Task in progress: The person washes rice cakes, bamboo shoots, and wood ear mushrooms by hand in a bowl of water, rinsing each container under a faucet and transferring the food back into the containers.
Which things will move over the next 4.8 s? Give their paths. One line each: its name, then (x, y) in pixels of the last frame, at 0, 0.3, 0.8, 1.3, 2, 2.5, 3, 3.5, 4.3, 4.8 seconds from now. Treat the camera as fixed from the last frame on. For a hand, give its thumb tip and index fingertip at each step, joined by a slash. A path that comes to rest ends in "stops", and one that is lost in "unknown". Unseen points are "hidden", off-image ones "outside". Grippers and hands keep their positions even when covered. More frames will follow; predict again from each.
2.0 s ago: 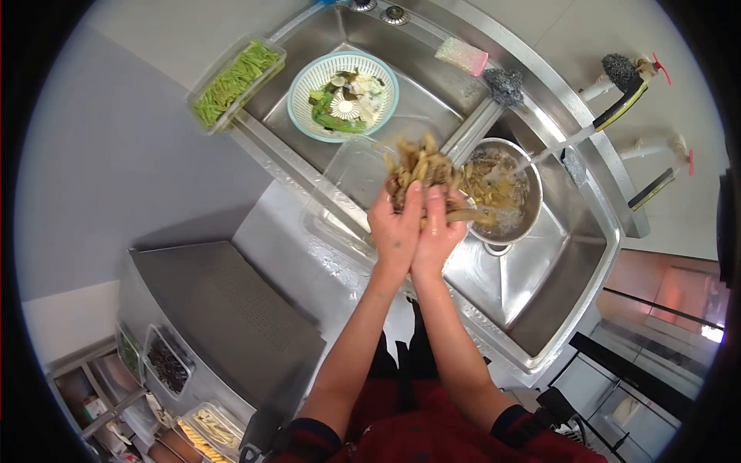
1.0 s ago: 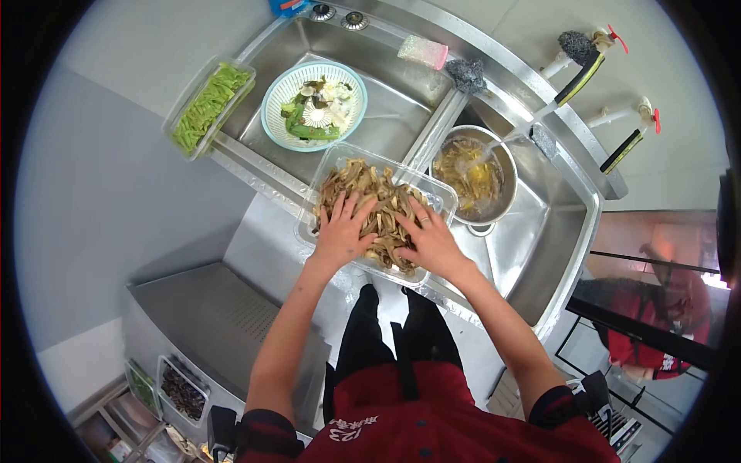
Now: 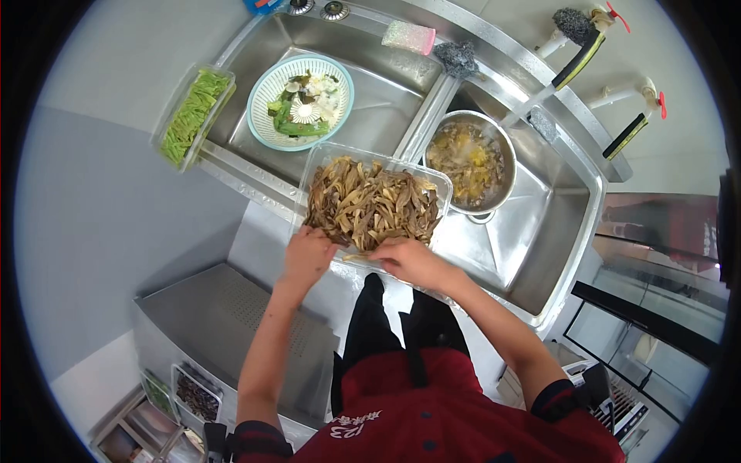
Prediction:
left hand: (337, 252)/(332, 251) (319, 230)/(316, 225) (381, 226)/(381, 221) (457, 160)/(446, 153) (468, 156)/(470, 165) (491, 131)/(491, 147) (334, 182)/(334, 173) (348, 183)/(343, 168) (329, 189)/(329, 176) (298, 114)/(285, 108)
right hand: (387, 262)/(380, 253) (393, 266)/(388, 236) (483, 177)/(483, 161) (473, 161)/(468, 155) (481, 156)/(470, 161) (498, 138)/(494, 132) (389, 224)/(388, 199) (387, 223)/(386, 196) (401, 228)/(401, 212) (493, 193)/(492, 189)

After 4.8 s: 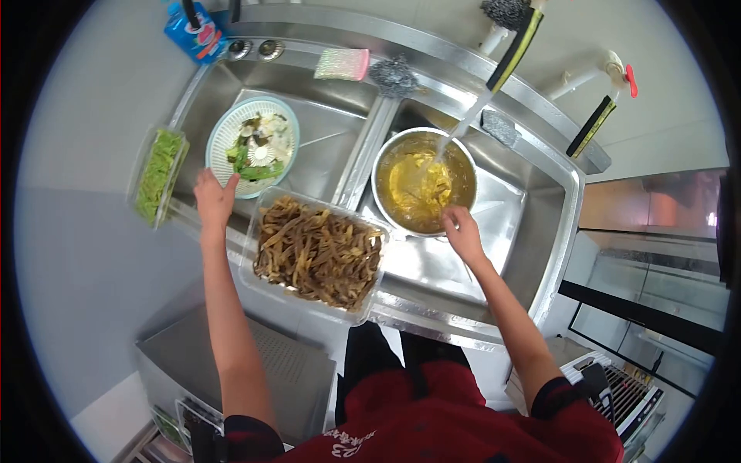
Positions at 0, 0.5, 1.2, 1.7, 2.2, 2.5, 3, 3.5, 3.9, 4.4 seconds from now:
left hand: (234, 174)/(223, 169) (413, 185)/(404, 169) (419, 194)/(421, 198) (394, 203)/(403, 200) (297, 274)/(303, 267) (310, 276)/(309, 266) (286, 337)/(287, 331) (265, 345)/(270, 340) (304, 296)/(298, 287) (284, 270)/(288, 257)
right hand: (443, 217)/(443, 212) (412, 174)/(406, 166) (426, 196)/(420, 201) (402, 199)/(395, 213) (393, 230)/(386, 222) (432, 202)/(434, 191) (417, 184)/(409, 184) (431, 161)/(431, 167) (338, 278)/(335, 264) (330, 314)/(324, 299)

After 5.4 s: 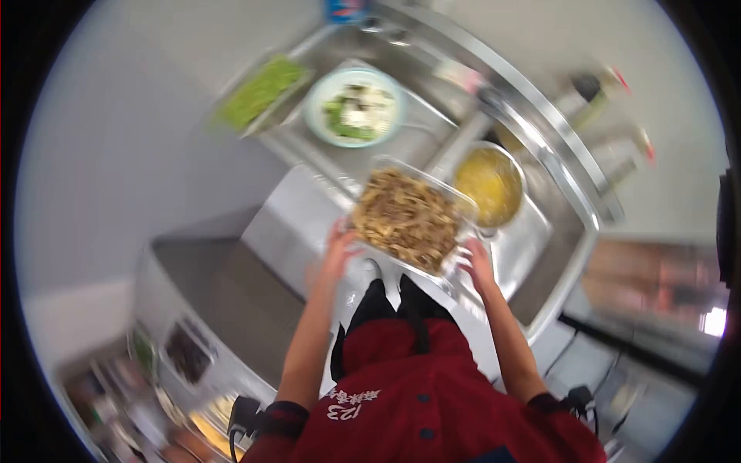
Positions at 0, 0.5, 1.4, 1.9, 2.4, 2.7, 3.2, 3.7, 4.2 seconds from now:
clear plastic bamboo shoot container: (410, 220) (300, 286) (246, 420) hidden hidden hidden hidden hidden hidden
brown bamboo shoot strips: (406, 219) (298, 290) (246, 420) hidden hidden hidden hidden hidden hidden
stainless steel bowl: (487, 186) (487, 186) (487, 186) (486, 187) (516, 201) (604, 217) (515, 199) (532, 199) (624, 227)
clear plastic mushroom container: (189, 351) (189, 351) (189, 351) (188, 353) (179, 322) (186, 274) (227, 238) (268, 153) (365, 137)
black wood ear mushrooms: (188, 353) (188, 353) (188, 353) (187, 354) (180, 322) (187, 273) (230, 237) (272, 153) (362, 138)
left hand: (353, 228)/(352, 219) (278, 353)/(263, 341) (227, 366)/(229, 362) (198, 373)/(200, 365) (188, 353)/(192, 341) (189, 315)/(193, 301) (223, 292)/(227, 267) (244, 199)/(254, 177) (315, 153)/(327, 137)
right hand: (470, 240)/(464, 238) (338, 260)/(332, 238) (319, 306)/(321, 305) (494, 227)/(490, 224) (545, 210)/(547, 206) (611, 266)/(613, 267) (524, 240)/(527, 239) (535, 248)/(538, 248) (606, 296)/(601, 302)

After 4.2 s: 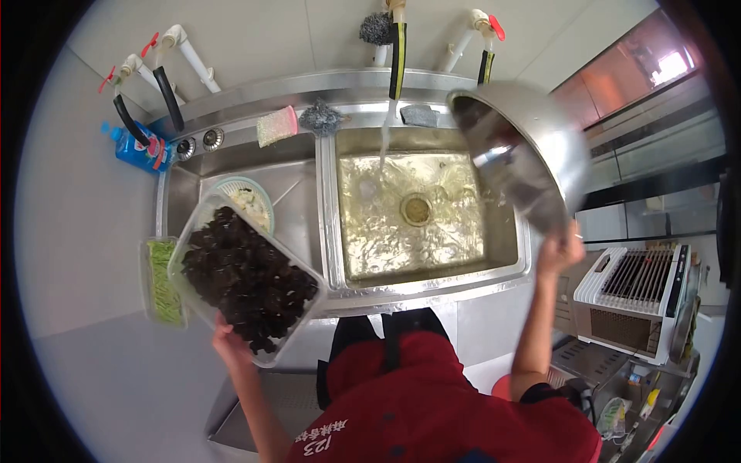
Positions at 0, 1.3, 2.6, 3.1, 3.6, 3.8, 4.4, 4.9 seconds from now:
stainless steel bowl: (521, 160) (396, 205) stops
clear plastic mushroom container: (247, 278) (431, 202) (441, 168) (401, 167) (403, 161) (393, 162) (375, 152) (370, 148)
black wood ear mushrooms: (247, 279) (393, 200) stops
gray scouring cloth: (419, 116) (419, 116) (436, 112) (379, 138) (390, 161) (393, 165) (404, 163) (399, 175)
left hand: (229, 329)/(226, 302) (426, 234)/(439, 230) (412, 214)/(407, 181) (376, 197)/(365, 178) (383, 201)/(370, 181) (376, 204)/(364, 177) (365, 196)/(350, 165) (365, 196)/(350, 166)
right hand: (556, 221)/(553, 232) (453, 172)/(455, 158) (446, 115)/(444, 107) (400, 149)/(388, 133) (388, 152)/(381, 139) (395, 155)/(391, 146) (403, 148)/(401, 139) (402, 177)/(400, 171)

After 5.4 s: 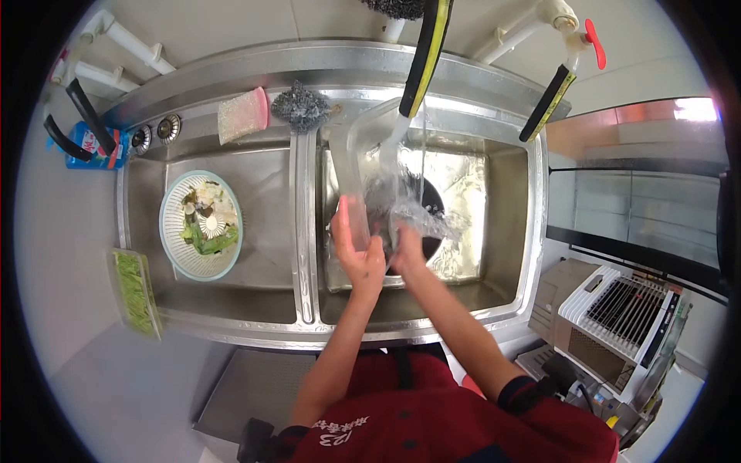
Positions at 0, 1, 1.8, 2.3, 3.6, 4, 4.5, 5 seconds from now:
clear plastic mushroom container: (377, 185) (383, 189) (400, 170) (405, 178) (395, 172) (401, 179) (389, 192) (401, 184)
gray scouring cloth: (417, 220) (407, 190) (387, 183) (423, 206) (406, 180) (412, 114) (459, 120) (450, 105)
left hand: (370, 240)/(339, 199) (354, 223)/(350, 200) (345, 195)/(363, 193) (377, 204)/(375, 198) (328, 190)/(348, 204) (332, 191)/(353, 203) (312, 214)/(335, 231) (317, 208)/(316, 188)
right hand: (389, 223)/(387, 218) (415, 177)/(410, 178) (379, 167)/(381, 137) (387, 203)/(396, 187) (398, 174)/(402, 149) (395, 147)/(398, 120) (467, 111)/(468, 103) (494, 168)/(471, 154)

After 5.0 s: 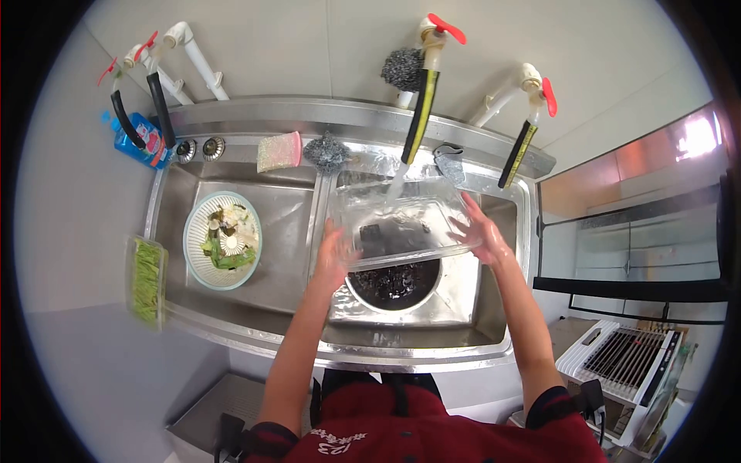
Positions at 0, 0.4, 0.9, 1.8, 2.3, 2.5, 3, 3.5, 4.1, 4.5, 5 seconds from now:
clear plastic mushroom container: (402, 223) (434, 257) (319, 328) (308, 334) stops
black wood ear mushrooms: (393, 272) (393, 272) (393, 272) (383, 245) (383, 250) (385, 250) (379, 242) (384, 251) (380, 249) (384, 250) (379, 245)
left hand: (333, 229)/(333, 217) (459, 263)/(450, 218) (263, 354)/(259, 328) (372, 250)/(354, 248) (366, 248)/(354, 244) (360, 226)/(353, 226) (375, 252)/(364, 253) (358, 226)/(356, 229) (362, 249)/(349, 243) (366, 235)/(358, 233) (376, 242)/(378, 247)
right hand: (474, 207)/(459, 200) (453, 280)/(451, 268) (370, 353)/(379, 344) (391, 259)/(378, 241) (385, 226)/(387, 215) (369, 223)/(375, 219) (381, 240)/(389, 236) (367, 224)/(370, 221) (385, 229)/(383, 219) (377, 225)/(376, 221) (387, 241)/(385, 239)

